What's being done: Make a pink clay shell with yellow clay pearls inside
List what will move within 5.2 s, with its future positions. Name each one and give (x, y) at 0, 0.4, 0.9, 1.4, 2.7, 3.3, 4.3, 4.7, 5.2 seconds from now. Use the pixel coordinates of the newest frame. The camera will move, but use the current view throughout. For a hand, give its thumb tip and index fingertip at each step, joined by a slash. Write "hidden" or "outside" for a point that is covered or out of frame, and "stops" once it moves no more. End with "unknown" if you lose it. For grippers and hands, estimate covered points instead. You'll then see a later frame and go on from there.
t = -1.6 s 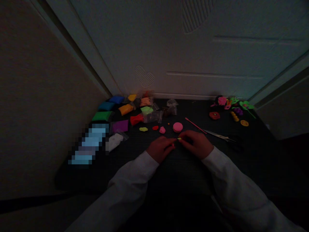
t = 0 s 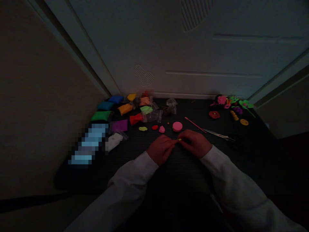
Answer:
tiny pink clay piece: hidden (173, 147) (174, 148) (174, 149) (176, 151) (173, 145) (173, 149) (175, 157) (176, 154)
left hand: (174, 147)/(179, 142) (175, 148)/(176, 147) (176, 149)/(178, 146) (177, 151)/(175, 149) (178, 153)/(178, 150) (173, 147)/(174, 143) (177, 152)/(176, 146) (174, 161)/(178, 150) (181, 150)/(181, 146)
right hand: (181, 142)/(178, 141) (180, 142)/(178, 139) (178, 142)/(178, 139) (178, 143)/(178, 140) (180, 139)/(178, 139) (180, 143)/(181, 140) (180, 145)/(178, 138) (183, 158)/(178, 153) (185, 157)/(181, 153)

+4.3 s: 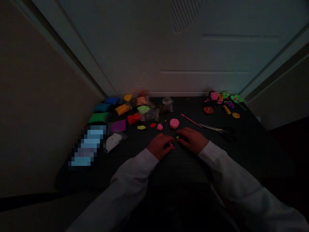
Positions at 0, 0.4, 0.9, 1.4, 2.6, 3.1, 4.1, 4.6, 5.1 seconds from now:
small yellow clay piece: (177, 137) hidden hidden hidden hidden (157, 124) (154, 121) stops
tiny pink clay piece: (171, 145) (174, 152) (174, 149) (174, 149) (174, 149) (174, 149) hidden hidden hidden
left hand: (175, 147)/(174, 141) (173, 156)/(176, 144) (179, 144)/(179, 141) (169, 130)/(172, 130) unknown
right hand: (178, 140)/(176, 133) (181, 152)/(176, 147) (183, 151)/(179, 148) (174, 170)/(170, 150) (174, 168)/(170, 149) (175, 139)/(176, 135) (166, 144)/(167, 138) stops

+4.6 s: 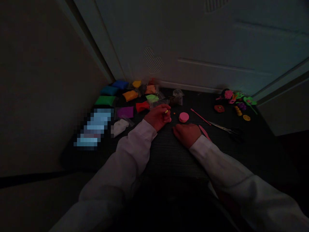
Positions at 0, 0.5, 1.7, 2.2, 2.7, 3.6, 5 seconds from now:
right hand: (175, 135)/(175, 129) (173, 136)/(174, 130) (180, 131)/(182, 127) (174, 135)/(175, 129) unknown

